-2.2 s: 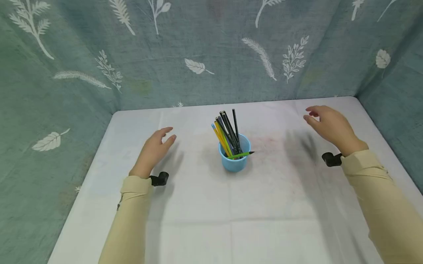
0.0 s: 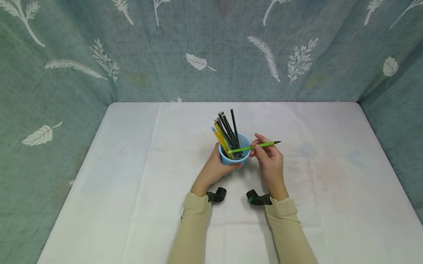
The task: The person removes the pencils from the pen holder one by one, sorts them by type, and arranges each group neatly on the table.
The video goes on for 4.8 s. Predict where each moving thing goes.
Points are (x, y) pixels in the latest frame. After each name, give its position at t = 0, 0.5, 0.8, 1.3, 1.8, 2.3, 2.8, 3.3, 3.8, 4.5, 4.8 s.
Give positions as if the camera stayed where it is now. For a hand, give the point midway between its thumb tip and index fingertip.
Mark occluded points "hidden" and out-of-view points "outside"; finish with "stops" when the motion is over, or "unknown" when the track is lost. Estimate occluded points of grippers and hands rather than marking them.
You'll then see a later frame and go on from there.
green pencil: (254, 147) (272, 147) (271, 144) (273, 146) (264, 152) (260, 155) stops
right hand: (250, 140) (270, 137) (264, 137) (264, 138) (253, 146) (250, 149) (251, 150) (250, 150) (250, 145) (238, 145) (233, 147)

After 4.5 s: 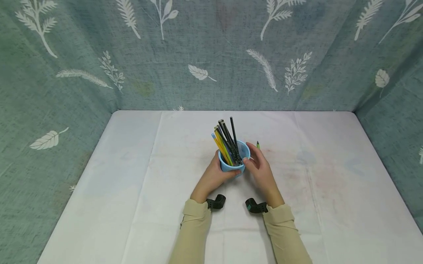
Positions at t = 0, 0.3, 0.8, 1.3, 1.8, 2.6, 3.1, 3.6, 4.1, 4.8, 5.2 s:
left hand: (226, 159) (225, 158) (224, 157) (220, 156) (213, 153) (202, 147) (211, 144) (220, 141) (216, 138) (222, 141) (222, 140)

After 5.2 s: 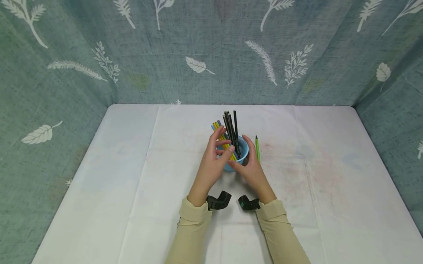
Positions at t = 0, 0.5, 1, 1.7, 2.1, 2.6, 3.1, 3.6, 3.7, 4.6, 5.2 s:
black pencil with white eraser: hidden hidden hidden hidden (232, 154) (220, 150) (218, 150) (213, 150) (212, 150) (209, 158) (202, 161)
left hand: (220, 135) (220, 136) (238, 152) (232, 158) (228, 153) (214, 142) (212, 141) (208, 139) (207, 139) (212, 150) (205, 155)

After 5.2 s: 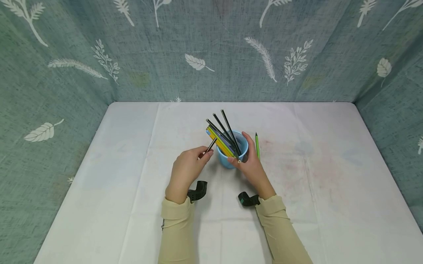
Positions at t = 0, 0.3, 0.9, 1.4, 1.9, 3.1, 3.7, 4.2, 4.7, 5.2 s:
black pencil with white eraser: (202, 158) (197, 157) (190, 149) (192, 150) (193, 152) stops
left hand: (204, 152) (198, 151) (184, 138) (188, 144) (188, 147) (220, 150) (225, 152) (230, 153) stops
right hand: (228, 144) (227, 144) (227, 144) (227, 144) (228, 144) (232, 147) (245, 139) (228, 145) (221, 147) (219, 149)

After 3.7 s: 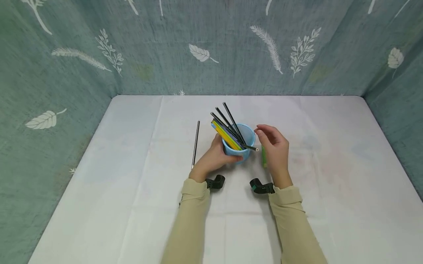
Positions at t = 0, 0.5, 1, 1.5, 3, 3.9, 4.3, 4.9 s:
purple pencil: (227, 134) (227, 134) (227, 134) (227, 134) (230, 143) (239, 149) (248, 147) (256, 139)
left hand: (229, 144) (234, 145) (235, 147) (235, 146) (235, 151) (237, 151) (238, 152) (236, 148)
right hand: (249, 130) (232, 135) (225, 138) (223, 140) (224, 144) (228, 148) (230, 151) (243, 135)

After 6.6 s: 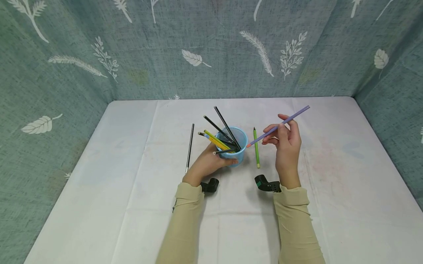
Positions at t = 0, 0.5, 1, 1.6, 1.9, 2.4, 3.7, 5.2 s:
purple pencil: (278, 126) (277, 129) (268, 140) (264, 147) (264, 148) (263, 149) (260, 148) (259, 148)
right hand: (270, 120) (268, 121) (258, 128) (255, 138) (254, 139) (254, 141) (254, 139) (237, 129)

